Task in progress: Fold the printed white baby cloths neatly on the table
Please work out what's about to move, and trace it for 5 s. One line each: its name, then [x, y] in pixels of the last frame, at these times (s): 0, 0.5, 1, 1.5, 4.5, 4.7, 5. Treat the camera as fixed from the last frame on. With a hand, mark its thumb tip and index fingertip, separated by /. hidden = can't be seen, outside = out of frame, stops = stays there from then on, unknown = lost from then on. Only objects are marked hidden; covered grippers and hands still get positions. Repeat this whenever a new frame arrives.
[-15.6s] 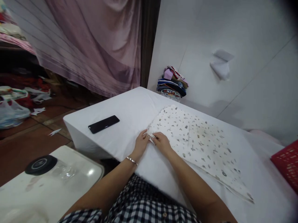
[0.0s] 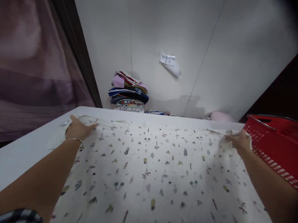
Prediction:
printed white baby cloth: [156, 170] [153, 159] [153, 161] [153, 160] [144, 170] [145, 172] [148, 182]
left hand: [99, 124]/[70, 115] [107, 115]/[85, 112] [123, 123]/[124, 121] [135, 123]/[136, 123] [176, 218]/[177, 212] [201, 205]/[200, 201] [194, 168]/[196, 170]

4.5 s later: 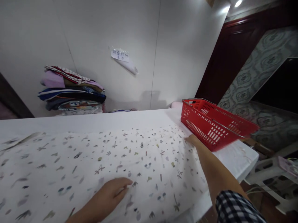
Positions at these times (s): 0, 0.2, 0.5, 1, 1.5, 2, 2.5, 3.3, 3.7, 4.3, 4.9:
printed white baby cloth: [105, 170] [104, 171] [98, 174] [101, 170] [98, 175] [87, 193] [83, 197] [81, 200] [82, 201] [83, 200] [83, 196]
left hand: [126, 189]/[130, 184] [144, 170]/[146, 168] [141, 147]/[145, 149] [134, 151]/[125, 150] [129, 154]/[128, 152] [136, 173]/[133, 164] [122, 185]/[124, 191] [125, 195]/[124, 185] [127, 195]/[125, 184] [131, 200]/[124, 173] [143, 166]/[145, 155]
right hand: [185, 139]/[188, 139] [181, 132]/[180, 131] [152, 173]/[146, 164] [179, 132]/[178, 133] [170, 125]/[170, 126] [139, 174]/[137, 175] [133, 185]/[133, 188] [134, 197]/[127, 193] [134, 198]/[127, 192] [134, 197]/[128, 186] [165, 154]/[160, 150]

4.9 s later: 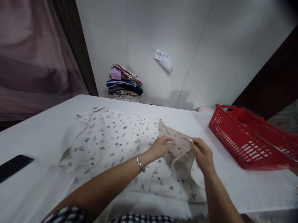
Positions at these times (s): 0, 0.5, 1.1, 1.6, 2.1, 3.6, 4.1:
printed white baby cloth: [133, 149] [145, 147] [153, 143] [154, 142] [153, 142] [152, 141] [144, 147]
left hand: [172, 146]/[173, 140] [159, 124]/[163, 121] [164, 120]/[163, 120] [161, 116]/[161, 117] [171, 123]/[169, 124] [160, 124]/[157, 123] [153, 119]/[151, 120]
right hand: [192, 143]/[188, 140] [213, 118]/[214, 117] [212, 116]/[212, 114] [212, 115]/[213, 114] [214, 113]/[215, 111] [225, 113]/[227, 111] [237, 112]/[240, 109]

